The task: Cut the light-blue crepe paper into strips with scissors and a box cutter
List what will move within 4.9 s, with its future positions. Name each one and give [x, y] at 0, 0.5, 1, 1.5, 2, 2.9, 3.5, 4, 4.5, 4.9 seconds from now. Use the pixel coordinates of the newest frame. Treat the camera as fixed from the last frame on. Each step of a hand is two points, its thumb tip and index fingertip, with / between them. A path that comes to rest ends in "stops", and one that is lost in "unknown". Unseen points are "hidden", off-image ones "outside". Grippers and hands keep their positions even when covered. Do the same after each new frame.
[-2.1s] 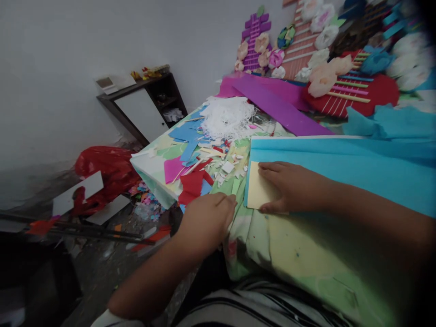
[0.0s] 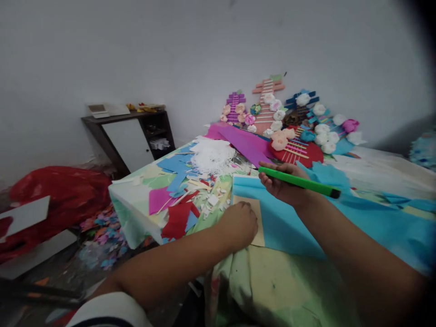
green and black box cutter: [298, 181] [283, 214] [276, 218] [287, 239] [279, 212] [267, 170] [268, 172] [267, 175] stops
left hand: [254, 224]/[250, 223] [264, 233]/[255, 226] [265, 233]/[252, 211] stops
right hand: [276, 167]/[259, 163] [260, 187]/[237, 193] [269, 196]/[257, 196] [281, 216]/[271, 215] unknown

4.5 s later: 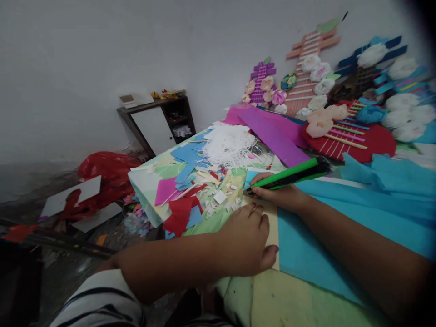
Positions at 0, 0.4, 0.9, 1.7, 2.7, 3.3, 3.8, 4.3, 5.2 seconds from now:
green and black box cutter: [287, 176] [288, 174] [290, 173] [291, 174] [296, 171] [300, 175] [306, 175] [306, 175] [310, 179]
right hand: [253, 189]/[252, 186] [254, 188]/[253, 185] [256, 188]/[255, 185] [259, 192]/[256, 188] [264, 188]/[263, 186] [266, 191]/[264, 188] [270, 189]/[268, 186] [271, 190]/[269, 187] [270, 195]/[267, 191]

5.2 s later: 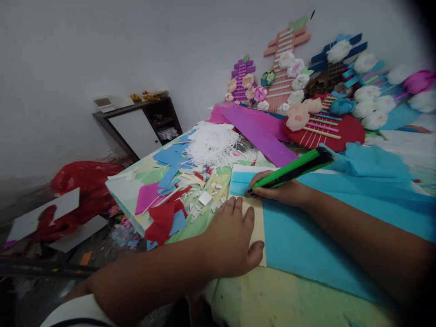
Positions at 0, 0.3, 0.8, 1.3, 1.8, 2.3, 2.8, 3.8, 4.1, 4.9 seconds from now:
green and black box cutter: [289, 172] [291, 167] [292, 174] [292, 169] [294, 173] [296, 168] stops
right hand: [253, 191]/[250, 188] [257, 186]/[256, 182] [256, 192]/[252, 189] [261, 186]/[259, 183] [258, 193]/[254, 190] [261, 189]/[260, 186] [264, 187]/[261, 184] [266, 190]/[263, 187] stops

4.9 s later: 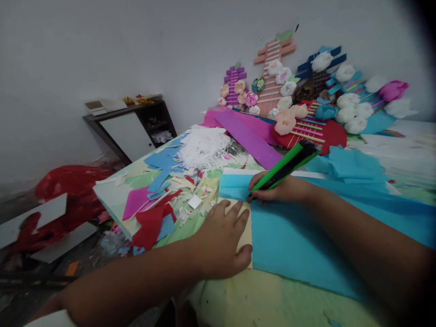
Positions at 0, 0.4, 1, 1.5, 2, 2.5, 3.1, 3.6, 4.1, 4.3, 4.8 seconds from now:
green and black box cutter: [282, 169] [276, 153] [281, 163] [276, 164] [276, 163] [272, 168] [278, 164] [273, 164] [275, 164] [274, 164] [271, 165]
right hand: [252, 196]/[250, 192] [251, 182]/[254, 186] [247, 183]/[257, 189] [249, 185]/[257, 191] [249, 184]/[259, 191] [247, 188]/[256, 193] [250, 185]/[258, 191] [249, 187]/[257, 193] [250, 184]/[258, 192] [249, 183]/[256, 192] [247, 188]/[255, 194]

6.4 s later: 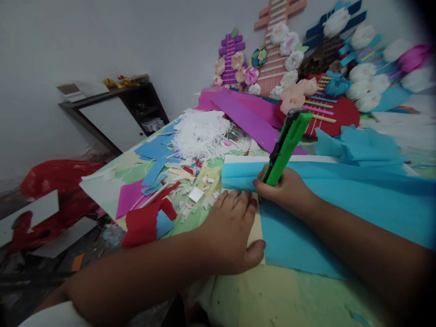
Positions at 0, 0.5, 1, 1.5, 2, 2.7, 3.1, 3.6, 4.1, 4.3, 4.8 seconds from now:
right hand: [254, 182]/[260, 185] [255, 176]/[265, 185] [253, 184]/[260, 188] [258, 177]/[263, 185] [254, 184]/[262, 191] [254, 177]/[264, 186] [254, 181]/[264, 189] [256, 177]/[267, 187] [253, 186]/[262, 193] [253, 188]/[262, 195] [256, 177]/[269, 189]

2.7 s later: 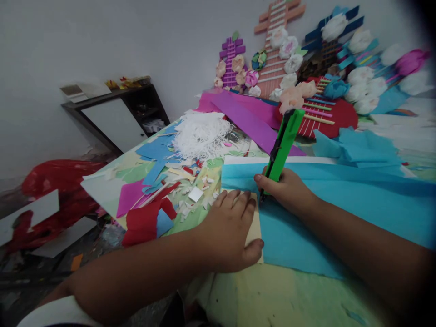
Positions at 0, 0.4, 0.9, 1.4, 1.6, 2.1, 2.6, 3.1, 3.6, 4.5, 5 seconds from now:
green and black box cutter: [281, 153] [279, 154] [282, 154] [278, 158] [277, 160] [281, 156] [274, 160] [276, 159] [275, 160] [279, 158] [272, 163]
right hand: [253, 177]/[262, 187] [252, 181]/[262, 189] [254, 178]/[265, 188] [252, 186]/[261, 193] [251, 188]/[261, 195] [255, 177]/[267, 189] [250, 184]/[265, 194] [252, 185]/[262, 193] [252, 185]/[266, 195] [255, 182]/[268, 194] [250, 189]/[263, 199]

